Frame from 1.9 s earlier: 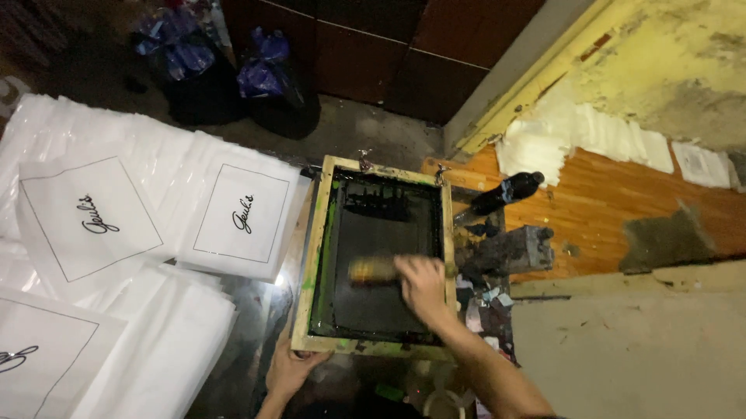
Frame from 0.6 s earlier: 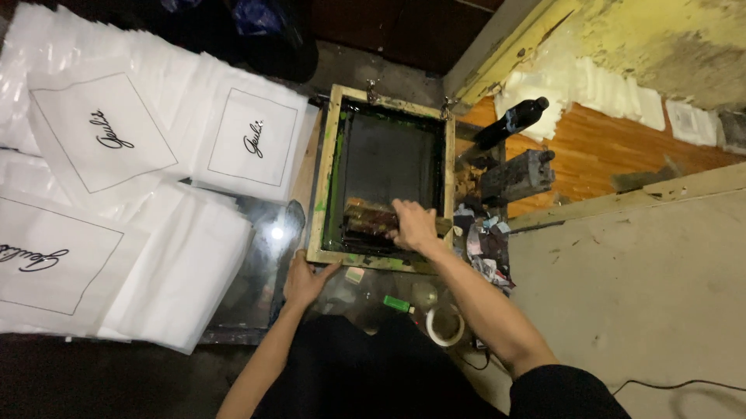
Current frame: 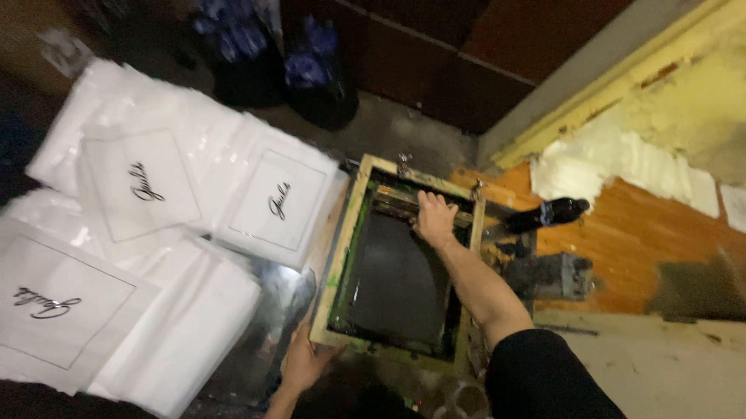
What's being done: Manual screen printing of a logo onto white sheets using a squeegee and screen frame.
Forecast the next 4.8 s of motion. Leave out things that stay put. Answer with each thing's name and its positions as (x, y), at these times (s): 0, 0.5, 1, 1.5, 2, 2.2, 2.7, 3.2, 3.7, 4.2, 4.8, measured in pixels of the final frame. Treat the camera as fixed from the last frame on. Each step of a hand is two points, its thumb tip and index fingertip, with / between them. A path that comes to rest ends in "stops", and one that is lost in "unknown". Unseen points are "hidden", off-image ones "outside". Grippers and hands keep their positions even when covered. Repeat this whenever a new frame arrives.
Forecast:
wooden squeegee: (422, 208) (449, 305) (542, 168) (557, 131) (555, 134) (557, 118) (556, 120) (546, 131) (553, 113) (551, 105) (549, 100)
wooden screen printing frame: (402, 265) (426, 256) (488, 203) (498, 186) (498, 184) (502, 177) (494, 177) (492, 181) (477, 173) (479, 162) (477, 157)
white plastic sheet: hidden hidden (402, 272) (387, 278) (370, 305) (371, 307) (368, 309) (369, 310) (367, 312) (365, 317) (365, 319)
left hand: (340, 345)/(313, 322) (363, 321)/(352, 298) (351, 305)/(344, 304) (340, 314)/(331, 320) (317, 327)/(309, 332) (315, 325)/(310, 334) (316, 325)/(306, 337) (318, 326)/(310, 338) stops
right hand: (412, 227)/(420, 200) (457, 322)/(454, 296) (544, 204)/(558, 161) (557, 168)/(576, 134) (558, 159)/(580, 131) (557, 152)/(580, 127) (553, 152)/(572, 122) (545, 152)/(564, 126) (552, 142)/(574, 115) (553, 133)/(574, 108) (558, 126)/(580, 96)

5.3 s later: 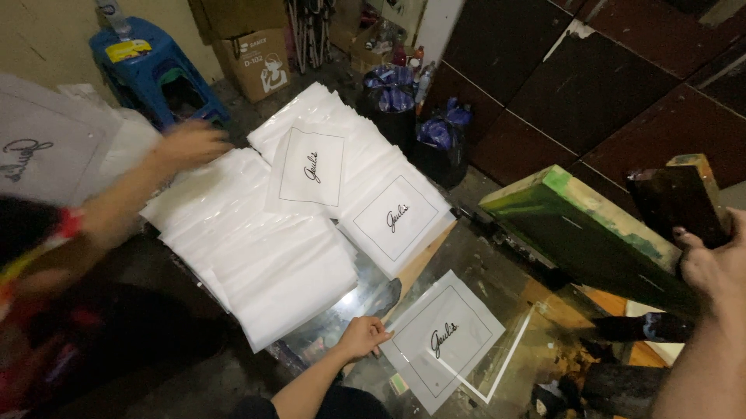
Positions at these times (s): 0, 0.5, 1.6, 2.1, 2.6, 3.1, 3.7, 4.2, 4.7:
wooden squeegee: (684, 205) (680, 203) (686, 205) (690, 207) (703, 210) (695, 209) (676, 200) (671, 204) (661, 211)
wooden screen printing frame: (592, 239) (590, 237) (598, 240) (598, 241) (608, 242) (609, 242) (621, 238) (616, 239) (607, 247)
white plastic sheet: (443, 340) (437, 336) (263, 185) stops
white plastic sheet: (396, 218) (396, 218) (396, 218) (399, 219) (346, 112) (335, 110) stops
white plastic sheet: hidden hidden hidden hidden (402, 220) (402, 220) (462, 299) (480, 313) (490, 310)
left hand: (393, 334)/(382, 339) (387, 325)/(378, 330) (351, 208)/(341, 214) (356, 207)/(345, 213) (321, 152)/(323, 152) (372, 206)/(372, 188) (472, 347)/(476, 328) (482, 367)/(494, 346) (489, 333)/(490, 314)
right hand: (687, 231)/(721, 208) (679, 224)/(717, 207) (683, 230)/(709, 223) (688, 230)/(718, 223) (699, 229)/(739, 212) (686, 234)/(719, 225) (670, 230)/(700, 210) (660, 227)/(691, 212) (657, 234)/(685, 219)

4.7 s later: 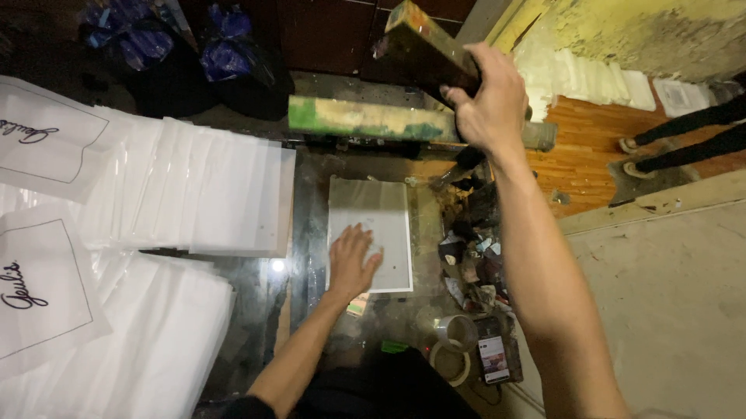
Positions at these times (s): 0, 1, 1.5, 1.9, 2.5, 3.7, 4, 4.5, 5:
wooden squeegee: (436, 58) (377, 174) (375, 263) (382, 282) (375, 185) (456, 26) (452, 17) (455, 38) (449, 43)
wooden screen printing frame: (414, 123) (362, 223) (362, 223) (362, 223) (362, 223) (414, 122) (414, 111) (425, 120) (420, 120)
white plastic sheet: (368, 233) hidden hidden hidden hidden (230, 249) (33, 294) (17, 297) (17, 297)
white plastic sheet: hidden hidden hidden hidden hidden hidden hidden (254, 195) (360, 232)
left hand: (379, 253)/(373, 233) (327, 317)/(306, 316) (324, 312)/(304, 312) (325, 317)/(301, 320) (329, 315)/(306, 319) (187, 307)/(188, 312) (17, 364)/outside (269, 224)/(265, 204) (378, 272)/(372, 246)
right hand: (445, 84)/(458, 54) (390, 181)/(378, 167) (376, 280)/(376, 252) (388, 296)/(382, 270) (380, 193)/(371, 175) (476, 60)/(492, 16) (478, 51)/(489, 8) (467, 65)/(482, 24) (459, 64)/(475, 24)

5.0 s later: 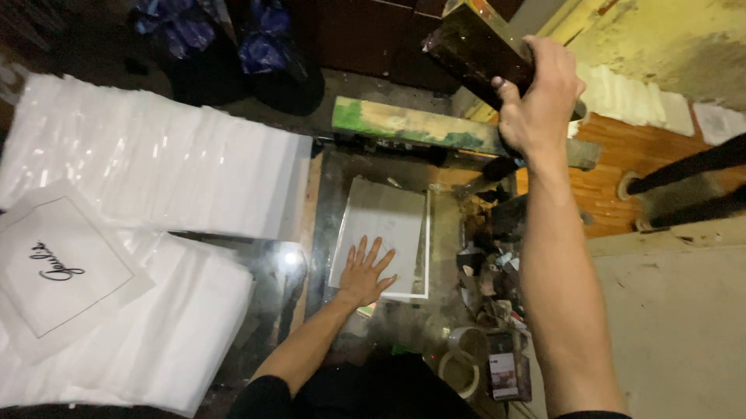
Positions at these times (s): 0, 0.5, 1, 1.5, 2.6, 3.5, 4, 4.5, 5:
wooden squeegee: (492, 58) (484, 66) (415, 253) (396, 188) (398, 173) (500, 93) (506, 50) (506, 41) (506, 33)
wooden screen printing frame: (455, 132) (447, 138) (398, 218) (386, 229) (386, 229) (448, 147) (460, 119) (459, 111) (463, 109)
white plastic sheet: (380, 235) (387, 235) hidden hidden hidden (388, 238) (389, 238) (239, 255) (103, 263)
left hand: (394, 277)/(391, 250) (406, 274)/(400, 245) (348, 304)/(326, 290) (342, 317)/(318, 292) (338, 318)/(312, 313) (346, 269)/(340, 272) (354, 277)/(340, 276) (192, 309)/(187, 321) (226, 256)/(212, 234)
right hand: (499, 80)/(521, 42) (494, 83)/(514, 48) (425, 260)/(420, 236) (394, 207)/(396, 183) (396, 192)/(395, 168) (511, 130)/(521, 86) (517, 86)/(539, 45) (521, 68)/(543, 30) (519, 64)/(543, 30)

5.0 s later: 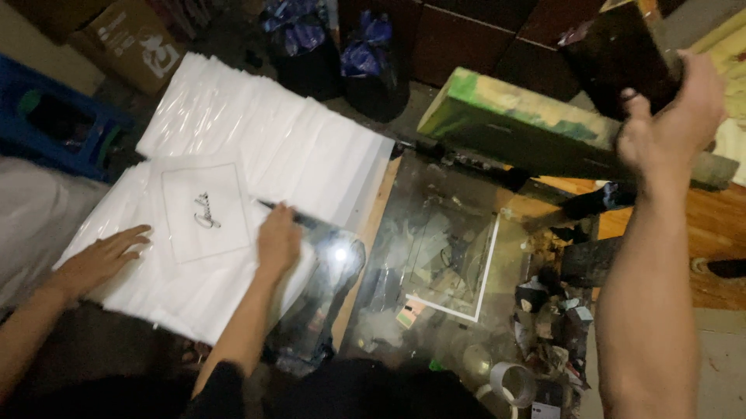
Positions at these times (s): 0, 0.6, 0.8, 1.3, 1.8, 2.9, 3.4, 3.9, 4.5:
wooden squeegee: (627, 64) (616, 75) (602, 84) (598, 84) (479, 281) (445, 290) (438, 299) (465, 204) (588, 166)
wooden screen printing frame: (559, 134) (555, 135) (544, 140) (542, 138) (471, 229) (449, 239) (449, 239) (449, 239) (526, 192)
white plastic sheet: hidden (417, 242) (442, 247) (444, 247) hidden hidden hidden hidden (449, 250)
left hand: (297, 230)/(290, 208) (437, 271)/(434, 251) (456, 285)/(457, 261) (458, 288)/(461, 262) (401, 301)/(388, 268) (383, 310)/(368, 292) (380, 314)/(357, 300) (383, 314)/(358, 309) (401, 232)/(399, 226)
right hand: (634, 97)/(671, 65) (623, 101)/(668, 62) (613, 107)/(652, 71) (606, 105)/(643, 74) (500, 290)/(495, 265) (449, 301)/(446, 273) (442, 307)/(440, 285) (465, 220)/(467, 192) (592, 207)/(609, 165)

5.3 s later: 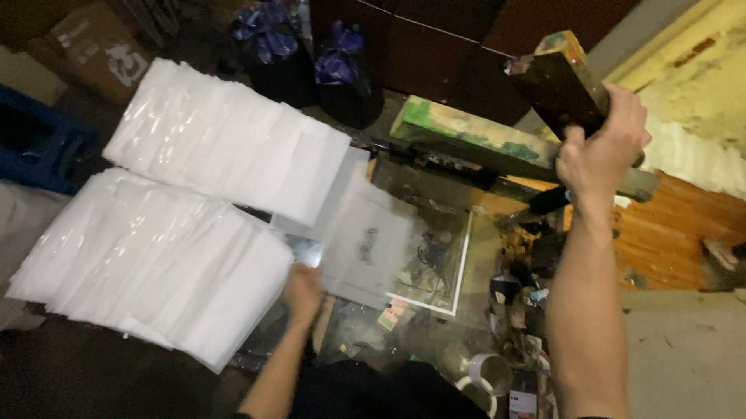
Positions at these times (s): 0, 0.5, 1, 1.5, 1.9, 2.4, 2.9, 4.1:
wooden squeegee: (565, 91) (568, 82) (564, 88) (558, 88) (544, 110) (444, 192) (424, 280) (467, 265)
wooden screen printing frame: (513, 147) (519, 144) (519, 140) (512, 140) (502, 164) (426, 231) (426, 231) (447, 219)
white plastic sheet: (368, 243) (195, 229) (195, 229) (195, 229) (195, 229) (195, 229) (195, 229) hidden
white plastic sheet: (326, 198) (326, 198) (382, 224) (425, 249) (427, 251) hidden hidden hidden
left hand: (315, 272)/(313, 273) (231, 245)/(206, 235) (407, 261)/(406, 236) (439, 295)/(443, 273) (435, 287)/(434, 265) (367, 317)/(348, 300) (366, 313)/(346, 289) (383, 274)/(374, 262)
right hand: (576, 133)/(601, 90) (573, 120)/(602, 85) (572, 118)/(599, 84) (565, 121)/(589, 87) (554, 154)/(576, 117) (437, 207)/(440, 188) (428, 292)/(426, 270) (481, 285)/(479, 256)

